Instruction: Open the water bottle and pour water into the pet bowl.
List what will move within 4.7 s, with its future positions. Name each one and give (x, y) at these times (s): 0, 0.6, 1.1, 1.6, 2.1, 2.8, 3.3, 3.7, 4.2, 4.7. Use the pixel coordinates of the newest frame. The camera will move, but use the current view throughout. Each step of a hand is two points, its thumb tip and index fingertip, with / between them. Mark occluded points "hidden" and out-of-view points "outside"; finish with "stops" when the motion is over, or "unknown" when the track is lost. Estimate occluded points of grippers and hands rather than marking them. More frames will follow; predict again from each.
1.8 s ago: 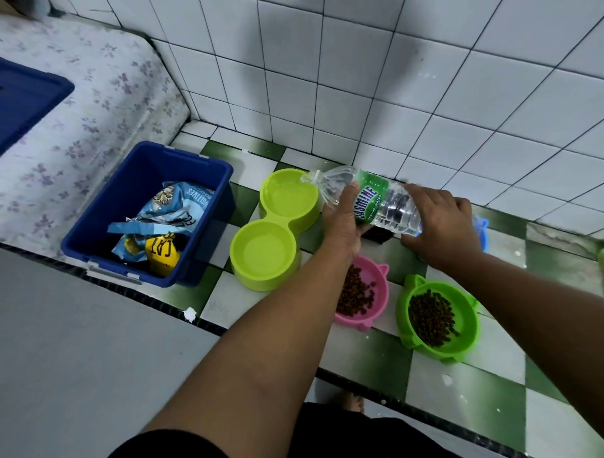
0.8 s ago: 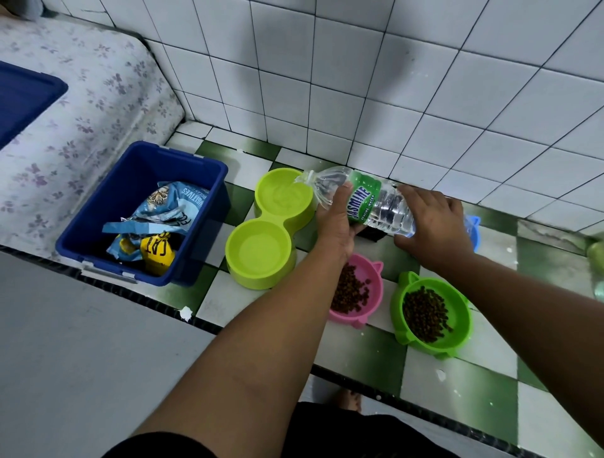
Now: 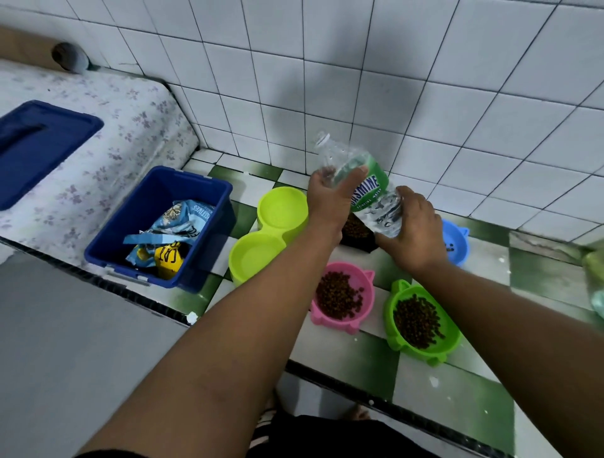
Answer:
clear water bottle with green label: (366, 185) (348, 208) (340, 245) (335, 263) (335, 266) (335, 269) (335, 268) (336, 267) (350, 244) (379, 234)
left hand: (368, 170)/(341, 172) (351, 199)/(327, 196) (334, 236)/(318, 231) (323, 253)/(311, 251) (323, 255)/(316, 253) (320, 256)/(314, 259) (320, 255)/(313, 258) (325, 256)/(316, 253) (348, 234)/(320, 224) (406, 231)/(362, 194)
right hand: (376, 236)/(396, 192) (361, 260)/(386, 212) (359, 293)/(381, 245) (363, 309)/(374, 259) (367, 309)/(372, 260) (371, 310)/(374, 260) (371, 310)/(375, 260) (367, 311)/(374, 264) (359, 304)/(392, 250) (354, 296)/(399, 250)

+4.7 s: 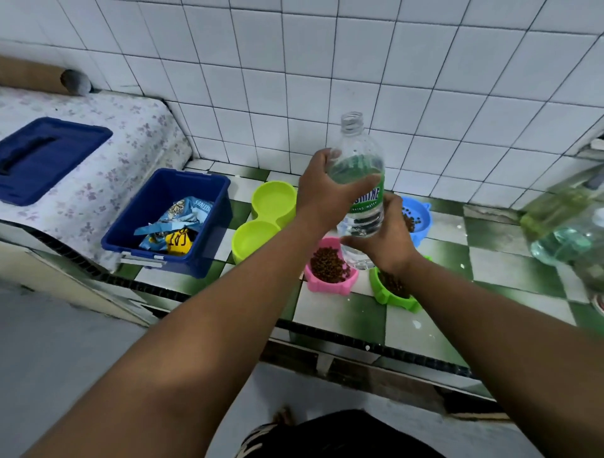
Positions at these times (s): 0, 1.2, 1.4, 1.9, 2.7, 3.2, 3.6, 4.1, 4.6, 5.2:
clear water bottle with green label: (358, 189) (517, 216) (544, 229) (563, 245) (553, 251) (551, 252) (557, 253) (571, 253) stops
white bottle cap: hidden hidden hidden (593, 340) (560, 335) (568, 332) outside outside outside outside
left hand: (377, 178)/(342, 160) (538, 241)/(507, 202) (568, 254)/(537, 213) (585, 271)/(554, 228) (558, 284)/(532, 241) (557, 283)/(533, 241) (572, 284)/(542, 240) (603, 271)/(561, 218) (601, 268)/(580, 226) outside/(579, 227)
right hand: (344, 244)/(374, 204) (486, 261)/(520, 229) (515, 272)/(543, 241) (546, 283)/(561, 260) (553, 340)/(555, 326) (559, 335)/(563, 326) outside outside outside outside

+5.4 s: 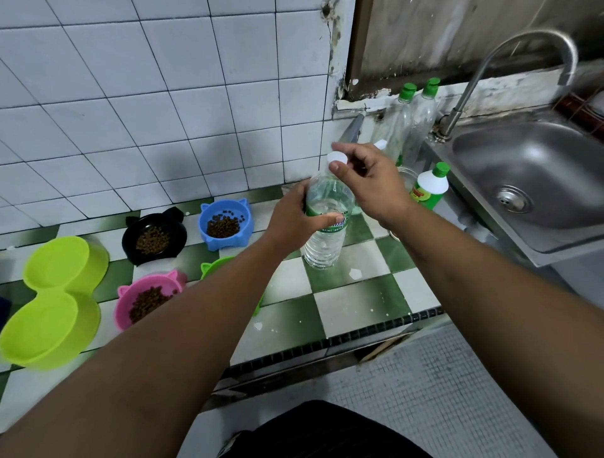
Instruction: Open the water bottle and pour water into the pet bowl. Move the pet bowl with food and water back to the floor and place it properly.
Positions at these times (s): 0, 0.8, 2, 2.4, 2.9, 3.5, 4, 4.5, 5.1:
pink cat-ear pet bowl: (149, 299) (149, 299) (149, 299) (149, 299) (149, 299) (150, 309) (160, 307) (159, 306) (145, 296)
green cat-ear pet bowl: (222, 274) (222, 274) (222, 274) (222, 274) (222, 274) (229, 287) (233, 286) (232, 281) (220, 269)
left hand: (347, 218)/(326, 188) (344, 221)/(326, 189) (291, 206)/(273, 181) (190, 208)/(187, 200) (131, 259)/(130, 249) (122, 312)/(107, 320) (129, 321)/(130, 330) (132, 307)/(131, 312) (111, 304)/(108, 287)
right hand: (332, 164)/(333, 147) (322, 166)/(330, 159) (286, 158)/(289, 149) (218, 197)/(220, 179) (184, 243)/(189, 229) (237, 278)/(258, 272) (255, 293)/(259, 292) (249, 282)/(264, 275) (242, 268)/(242, 250)

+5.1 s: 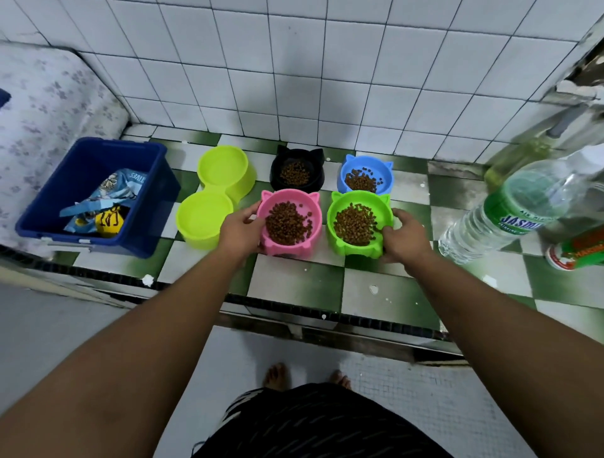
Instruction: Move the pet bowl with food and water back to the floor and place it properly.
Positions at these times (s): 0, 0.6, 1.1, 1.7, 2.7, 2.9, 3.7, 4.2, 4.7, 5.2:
pink cat-ear pet bowl: (290, 222) (207, 194) outside outside outside outside outside outside outside outside
green cat-ear pet bowl: (360, 223) (291, 173) (118, 211) outside outside outside outside outside outside outside
left hand: (265, 218)/(263, 202) (167, 197)/(171, 184) outside outside outside outside outside outside outside outside
right hand: (386, 230)/(386, 213) (320, 174)/(312, 157) (145, 200)/(139, 178) outside outside outside outside outside outside outside

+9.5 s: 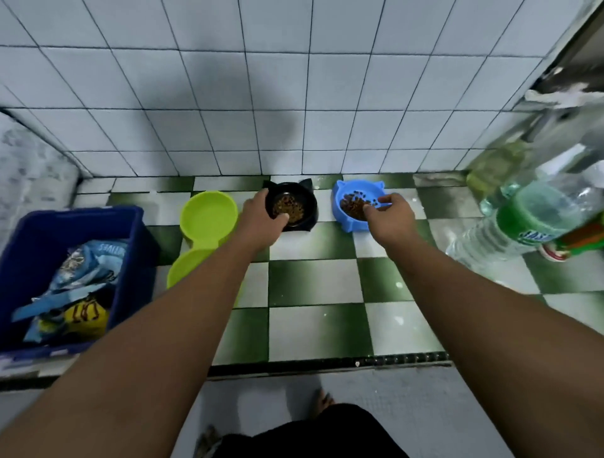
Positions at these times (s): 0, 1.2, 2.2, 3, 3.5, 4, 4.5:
black cat-ear pet bowl: (291, 205) (297, 212) (183, 215) outside outside outside outside
blue cat-ear pet bowl: (359, 204) (367, 208) (292, 191) outside outside outside outside
left hand: (291, 214)/(269, 194) (275, 207)/(269, 213) (133, 226)/(132, 210) outside unknown
right hand: (367, 205)/(377, 201) (385, 219)/(393, 214) (321, 204)/(318, 189) outside outside outside outside

